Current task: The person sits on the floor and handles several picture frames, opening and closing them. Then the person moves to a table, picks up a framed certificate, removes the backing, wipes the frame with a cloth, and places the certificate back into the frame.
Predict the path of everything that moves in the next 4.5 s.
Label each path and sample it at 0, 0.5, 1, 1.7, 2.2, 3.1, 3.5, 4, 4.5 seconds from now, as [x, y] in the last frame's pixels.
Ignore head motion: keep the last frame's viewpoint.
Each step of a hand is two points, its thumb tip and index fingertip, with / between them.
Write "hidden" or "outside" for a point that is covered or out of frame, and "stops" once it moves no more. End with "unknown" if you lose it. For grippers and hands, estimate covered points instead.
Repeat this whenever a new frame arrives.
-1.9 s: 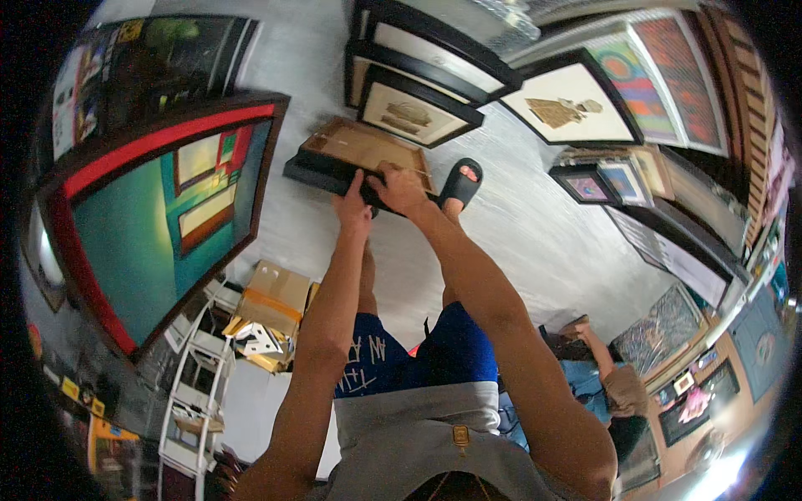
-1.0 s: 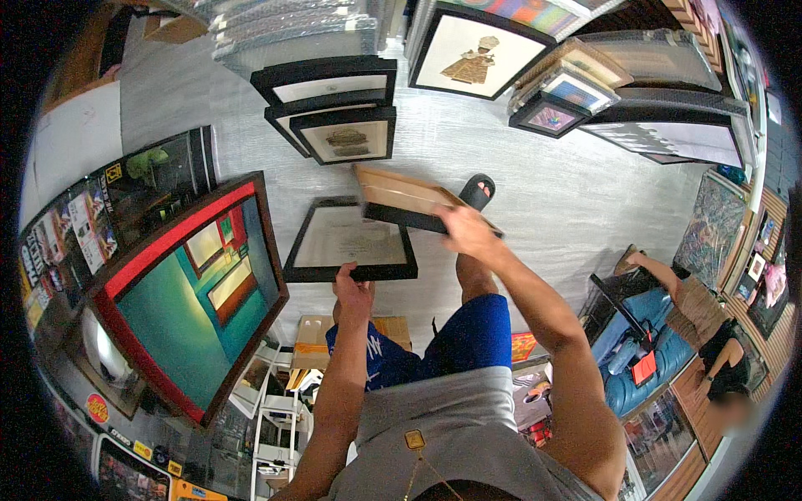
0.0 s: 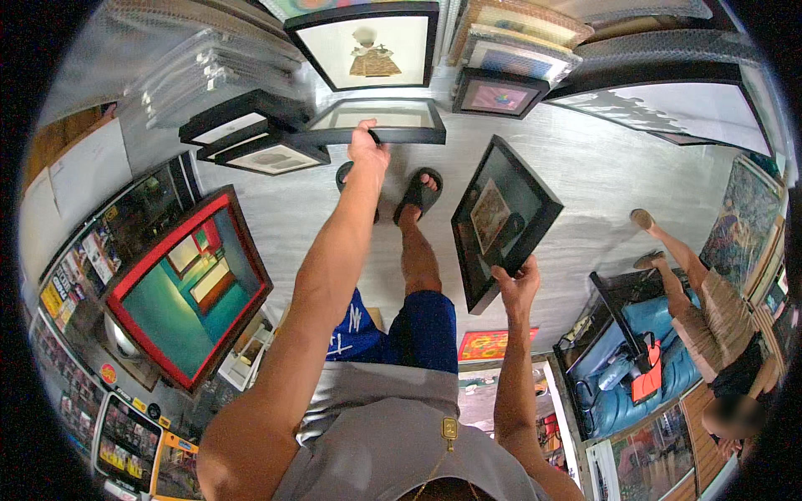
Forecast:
black frame with pale print and wooden back: [373, 123] [363, 82] [375, 62] [378, 14] stops
black frame with green mat and landscape print: [501, 223] [453, 200] [416, 159] [382, 81] [384, 71] [380, 76] [377, 31] stops
black frame with brown drawing on cream paper: [267, 158] [267, 158] [267, 158] [267, 158] [267, 158] [281, 168] [295, 169] [312, 161] [342, 131]
left hand: [371, 120]/[365, 127] [367, 60]/[362, 68] [362, 27]/[364, 26] [281, 97]/[263, 74] [306, 103]/[299, 78] [249, 179]/[256, 166] [286, 188]/[284, 168] [300, 157]/[287, 140] [328, 120]/[332, 127]
right hand: [496, 268]/[510, 255] [475, 257]/[478, 239] [422, 172]/[413, 157] [380, 80]/[367, 69] [383, 53]/[363, 39] [383, 62]/[386, 53] [383, 44]/[386, 36] [383, 44]/[385, 36] [390, 123]/[373, 106]

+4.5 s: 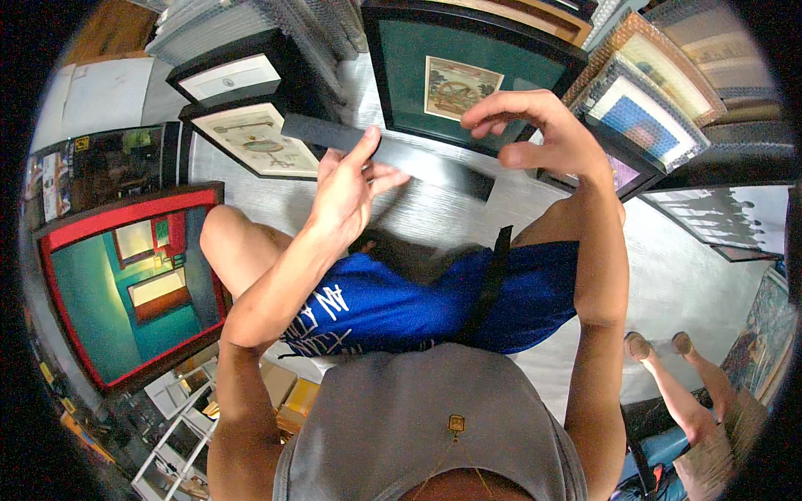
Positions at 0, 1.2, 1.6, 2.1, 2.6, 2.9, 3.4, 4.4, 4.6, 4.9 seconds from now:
black frame with brown drawing on cream paper: [388, 158] [463, 90] [456, 92] [467, 28] stops
black frame with airship illustration: [257, 140] [257, 140] [257, 140] [257, 140] [250, 148] [262, 158] [330, 158] [453, 119] stops
left hand: [371, 127]/[373, 145] [466, 28]/[448, 43] [388, 63]/[363, 51] [350, 82]/[345, 58] [214, 129]/[223, 97] [205, 160]/[216, 142] [282, 169]/[309, 142] [433, 72]/[463, 43] [443, 72]/[469, 44] [397, 57]/[433, 17]
right hand: [499, 160]/[472, 118] [551, 78]/[548, 55] [539, 95]/[571, 99] [537, 113]/[565, 118] [501, 167]/[518, 165] [506, 161]/[522, 159] [515, 175]/[493, 137] [530, 123]/[549, 122] [533, 117]/[549, 107] [535, 117]/[552, 104]

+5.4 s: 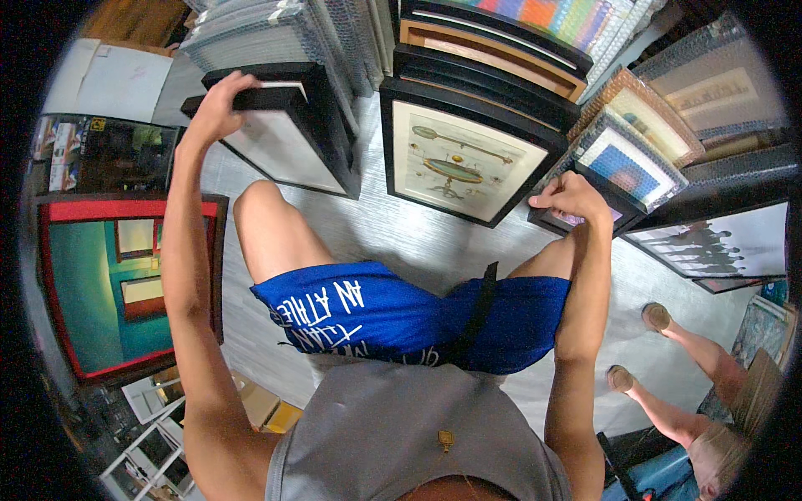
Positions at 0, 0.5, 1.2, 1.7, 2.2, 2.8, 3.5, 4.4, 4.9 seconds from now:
large black frame with white crested certificate: [278, 144] [291, 181] [265, 210] [351, 210] [403, 191] [463, 162] [464, 147] stops
black frame with pale blue certificate: [282, 85] [282, 85] [282, 85] [282, 85] [282, 85] [282, 85] [295, 124] [277, 140] [269, 160]
left hand: [240, 114]/[252, 82] [221, 180]/[226, 161] [202, 224]/[186, 132] [289, 170]/[300, 177] [374, 159]/[379, 172] [453, 91]/[461, 108] [263, 91]/[278, 64] [236, 133]/[250, 116] [247, 166]/[251, 150]
right hand: [536, 202]/[552, 203] [515, 228]/[521, 225] [450, 230]/[452, 216] [452, 272]/[427, 207] [472, 236]/[472, 216] [516, 192]/[536, 193] [526, 211]/[549, 211] [424, 206]/[430, 197] [318, 96]/[324, 74]

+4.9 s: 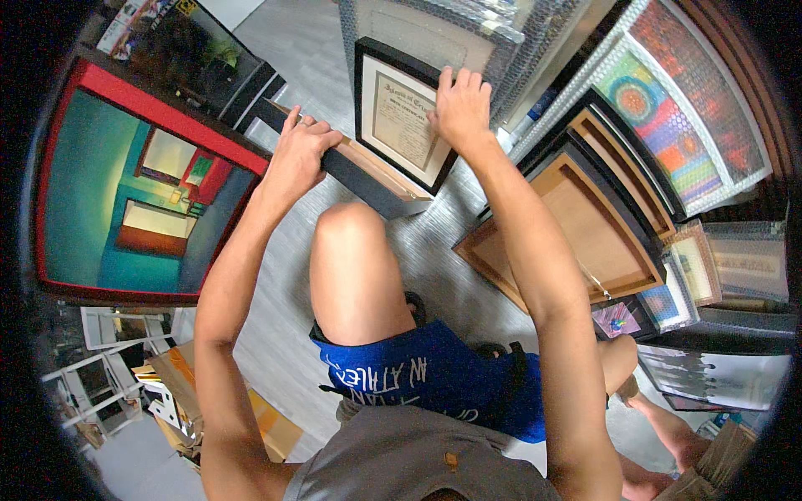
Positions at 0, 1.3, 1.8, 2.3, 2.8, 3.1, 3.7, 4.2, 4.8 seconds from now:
black frame with pale blue certificate: [351, 163] [304, 110] [225, 144] [166, 75] [343, 64] [377, 94] [385, 89] [402, 80] [402, 80]
small black frame with beige certificate: [403, 119] [403, 119] [387, 98] [373, 144] [353, 179] [356, 185] [355, 177] [322, 158] [300, 135]
left hand: [319, 159]/[333, 141] [244, 96]/[257, 76] [168, 151]/[166, 112] unknown
right hand: [433, 108]/[450, 85] [502, 179]/[511, 163] [419, 86]/[429, 63] [419, 173]/[431, 156] [403, 211]/[416, 189] [405, 221]/[418, 198] [399, 213]/[415, 188] [387, 153]/[389, 92] [510, 299]/[519, 272]

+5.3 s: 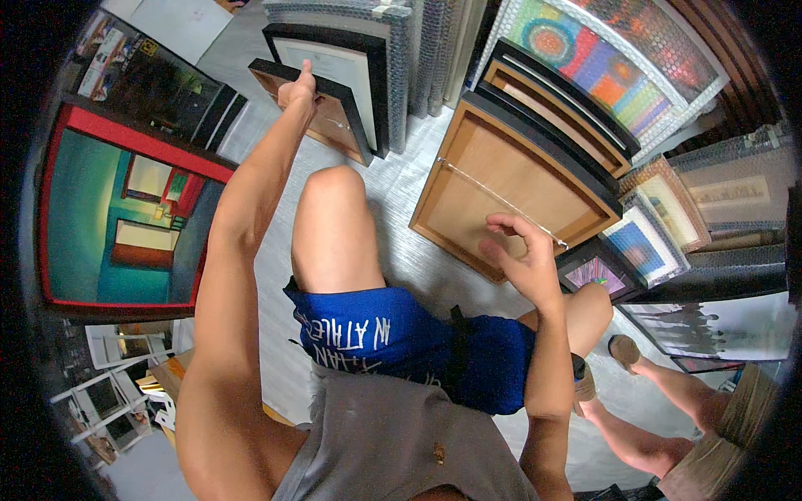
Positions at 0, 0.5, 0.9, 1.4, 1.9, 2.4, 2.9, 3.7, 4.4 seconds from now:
large black frame with white crested certificate: [508, 188] [508, 188] [508, 188] [480, 197] [383, 127] [319, 88] [322, 87] [333, 84] [333, 84]
small black frame with beige certificate: [311, 113] [324, 112] [325, 113] [271, 150] [227, 216] [231, 244] [230, 252] [216, 202] [391, 219]
left hand: [305, 63]/[298, 88] [315, 54]/[321, 70] [313, 61]/[316, 78] [241, 127]/[245, 133] [196, 208]/[203, 206] [194, 246]/[202, 240] [199, 253]/[206, 247] [171, 226]/[157, 206] [379, 205]/[386, 209]
right hand: [484, 246]/[491, 221] [502, 246]/[514, 223] [552, 182]/[574, 161] [523, 170]/[525, 136] [421, 72]/[367, 39] [307, 37]/[289, 20] [308, 38]/[295, 20] [491, 47]/[489, 40] [419, 334]/[434, 272]

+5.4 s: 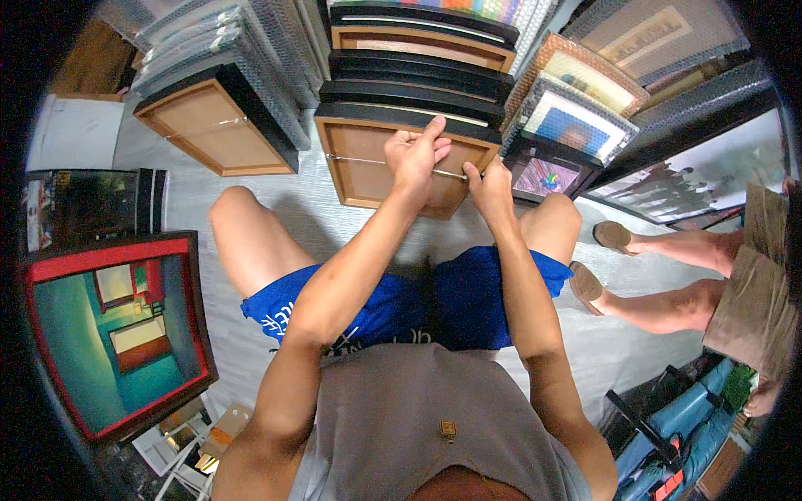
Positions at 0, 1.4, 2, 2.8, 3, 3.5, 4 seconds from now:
large black frame with white crested certificate: [215, 125] [220, 129] [200, 205] [159, 199] [182, 167] [218, 123] [229, 116]
black frame with pale blue certificate: hidden hidden [219, 128] [261, 137] [279, 159] [332, 213] [325, 212]
small black frame with beige certificate: [403, 163] [378, 189] stops
left hand: [440, 119]/[430, 133] [195, 71]/[165, 103] [168, 207]/[164, 209] [119, 203]/[119, 176] [136, 167]/[149, 140] [166, 106]/[184, 93] [186, 80]/[198, 64]
right hand: [469, 166]/[482, 152] [414, 137]/[430, 110] [212, 102]/[214, 76] [282, 160]/[297, 138] [302, 197]/[317, 176] [361, 278]/[374, 263] [359, 278]/[367, 256]

